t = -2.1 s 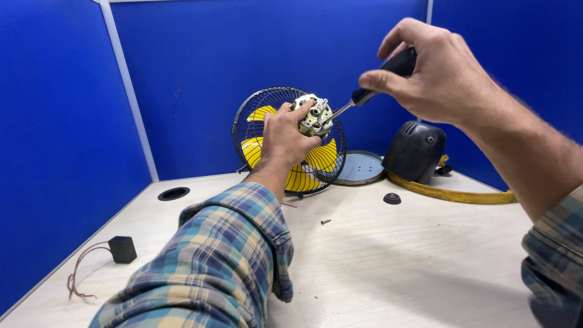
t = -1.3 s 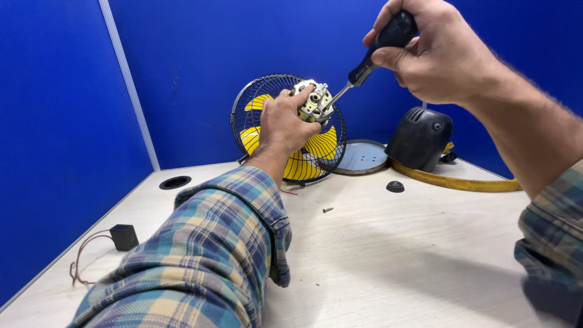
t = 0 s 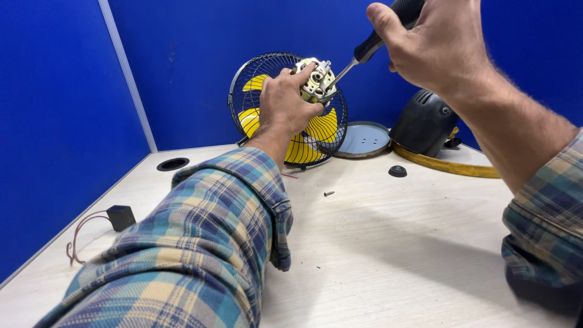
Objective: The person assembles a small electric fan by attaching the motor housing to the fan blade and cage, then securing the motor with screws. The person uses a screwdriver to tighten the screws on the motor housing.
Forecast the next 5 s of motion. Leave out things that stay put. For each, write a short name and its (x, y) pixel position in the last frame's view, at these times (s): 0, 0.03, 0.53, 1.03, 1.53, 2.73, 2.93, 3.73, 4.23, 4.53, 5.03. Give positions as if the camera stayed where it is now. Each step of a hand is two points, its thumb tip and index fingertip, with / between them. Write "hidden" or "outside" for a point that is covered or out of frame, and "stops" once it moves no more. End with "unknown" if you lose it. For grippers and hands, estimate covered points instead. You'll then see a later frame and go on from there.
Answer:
caged yellow-blade fan with motor: (291, 108) (291, 107) (289, 109) (291, 117) (277, 138) (271, 140) (272, 133) (280, 121) (278, 121) (284, 119) (284, 120)
black-handled screwdriver: (370, 46) (371, 45) (400, 172) (385, 201) (431, 190) stops
small metal screw: (329, 193) (329, 193) (329, 193) (329, 193) (329, 193) (336, 124) (330, 100) hidden hidden (327, 100) (321, 97)
left hand: (321, 109)/(313, 67) (321, 110)/(313, 67) (312, 113)/(307, 63) (313, 108)/(272, 59) (273, 103)/(245, 85) (277, 112)/(261, 96) (288, 109)/(255, 75) (322, 113)/(298, 70) (319, 111)/(310, 81) (323, 115)/(313, 84) (324, 118)/(316, 85)
right hand: (384, 12)/(391, 23) (390, 12)/(395, 22) (365, 147)/(365, 153) (333, 200)/(328, 197) (341, 193)/(332, 177) (342, 117)/(335, 119) (338, 95)/(333, 95) (322, 136)/(307, 96) (322, 138)/(306, 98) (331, 104)/(329, 97) (329, 93)/(327, 92)

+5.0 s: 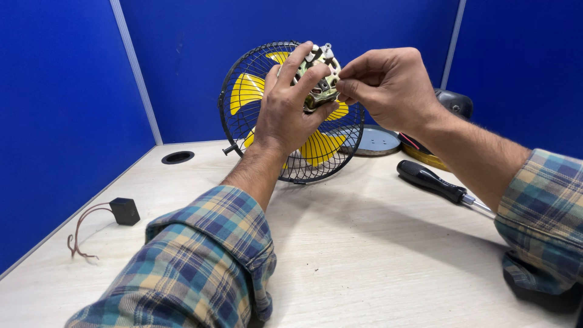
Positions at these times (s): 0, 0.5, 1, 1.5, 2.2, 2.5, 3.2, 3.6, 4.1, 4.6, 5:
left hand: (337, 108)/(330, 72) (338, 109)/(334, 71) (339, 107)/(333, 72) (340, 108)/(335, 72) (341, 104)/(323, 69) (338, 105)/(336, 73) (343, 104)/(321, 70) (342, 104)/(324, 72) (345, 108)/(324, 70) (352, 108)/(327, 72) (358, 103)/(329, 72)
right hand: (344, 82)/(342, 80) (337, 78)/(336, 76) (332, 87)/(330, 83) (335, 88)/(334, 85) (335, 85)/(340, 85) (336, 87)/(342, 85) (335, 93)/(338, 87) (339, 90)/(343, 88) (340, 87)/(341, 92) (344, 84)/(346, 91) (346, 82)/(349, 82)

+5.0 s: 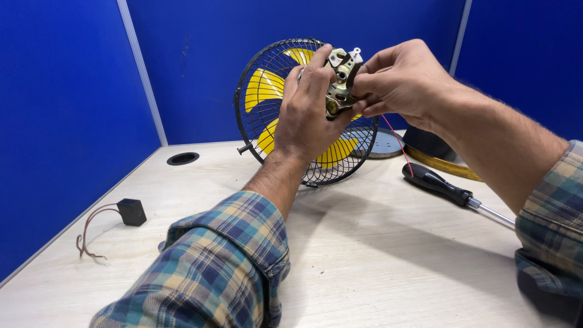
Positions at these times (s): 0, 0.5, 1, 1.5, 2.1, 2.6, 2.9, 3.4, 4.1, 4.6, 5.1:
small metal screw: hidden hidden hidden hidden hidden hidden hidden hidden (358, 80) (358, 85) (347, 88)
left hand: (364, 105)/(336, 73) (363, 114)/(342, 72) (360, 113)/(340, 75) (356, 109)/(334, 77) (351, 113)/(335, 80) (348, 107)/(330, 82) (349, 107)/(331, 81) (349, 109)/(330, 80) (340, 93)/(323, 50) (339, 91)/(327, 63) (334, 91)/(325, 60)
right hand: (353, 84)/(355, 84) (361, 85)/(363, 88) (360, 89)/(354, 93) (355, 84)/(344, 94) (347, 91)/(344, 95) (346, 94)/(352, 96) (340, 93)/(341, 94) (343, 91)/(346, 96) (368, 75)/(368, 79) (365, 81)/(366, 84) (354, 84)/(347, 84)

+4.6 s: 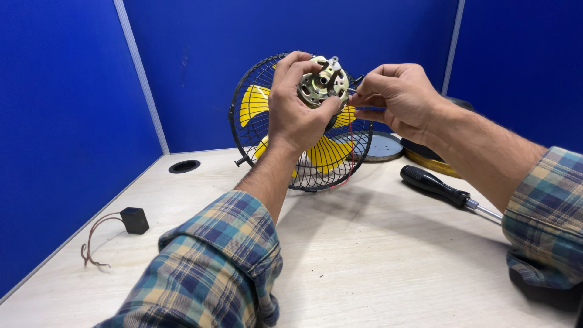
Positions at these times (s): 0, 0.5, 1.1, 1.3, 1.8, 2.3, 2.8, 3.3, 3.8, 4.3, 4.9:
black-handled screwdriver: (457, 198) (457, 198) (457, 198) (457, 198) (444, 193) (440, 189) (425, 28) (430, 22) (422, 20) (425, 30) (420, 26)
right hand: (359, 87)/(360, 90) (348, 90)/(342, 90) (341, 92)/(346, 95) (347, 87)/(348, 94) (411, 189)/(401, 166) (407, 184)/(378, 166) (468, 3)/outside (477, 3)/outside outside (456, 11)/outside outside

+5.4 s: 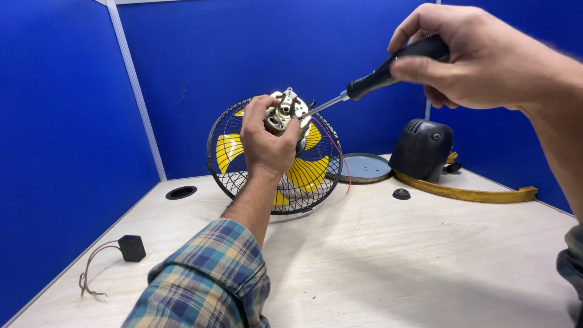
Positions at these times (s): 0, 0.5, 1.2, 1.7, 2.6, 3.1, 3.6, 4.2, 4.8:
caged yellow-blade fan with motor: (276, 150) (277, 146) (284, 141) (298, 135) (270, 137) (270, 139) (270, 140) (257, 137) (255, 134)
black-handled screwdriver: (369, 84) (378, 69) (383, 67) (410, 28) (372, 152) (369, 201) (365, 193) (362, 182) (353, 182)
left hand: (292, 122)/(282, 104) (302, 121)/(295, 102) (315, 122)/(310, 99) (342, 124)/(316, 86) (299, 177)/(309, 153) (302, 189)/(290, 149) (284, 186)/(294, 152) (294, 184)/(282, 141) (290, 178)/(277, 138)
right hand: (403, 62)/(403, 48) (405, 36)/(410, 19) (410, 33)/(409, 23) outside (388, 136)/(393, 134) (379, 203)/(374, 193) (372, 194)/(367, 192) (370, 184)/(363, 180) (362, 187)/(357, 181)

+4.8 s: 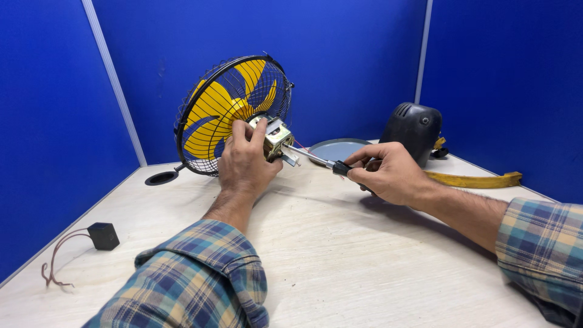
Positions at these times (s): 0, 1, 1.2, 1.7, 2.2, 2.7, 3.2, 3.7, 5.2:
caged yellow-blade fan with motor: (240, 118) (261, 111) (268, 110) (273, 112) (276, 111) (245, 114) (241, 115) stops
black-handled screwdriver: (343, 169) (330, 155) (331, 158) (333, 161) (337, 158) (342, 160) (349, 167) (344, 169) (354, 169)
left hand: (278, 164)/(264, 123) (295, 149)/(284, 107) (301, 154)/(291, 110) (309, 168)/(299, 101) (310, 155)/(307, 107) (286, 159)/(276, 117) (284, 159)/(273, 119) (283, 156)/(272, 119) (289, 162)/(279, 125)
right hand: (351, 173)/(346, 167) (324, 141)/(314, 149) (326, 145)/(310, 153) (326, 149)/(314, 157) (330, 143)/(318, 148) (347, 169)/(344, 157) (359, 180)/(354, 168) (347, 176)/(344, 177) (339, 179)/(343, 170)

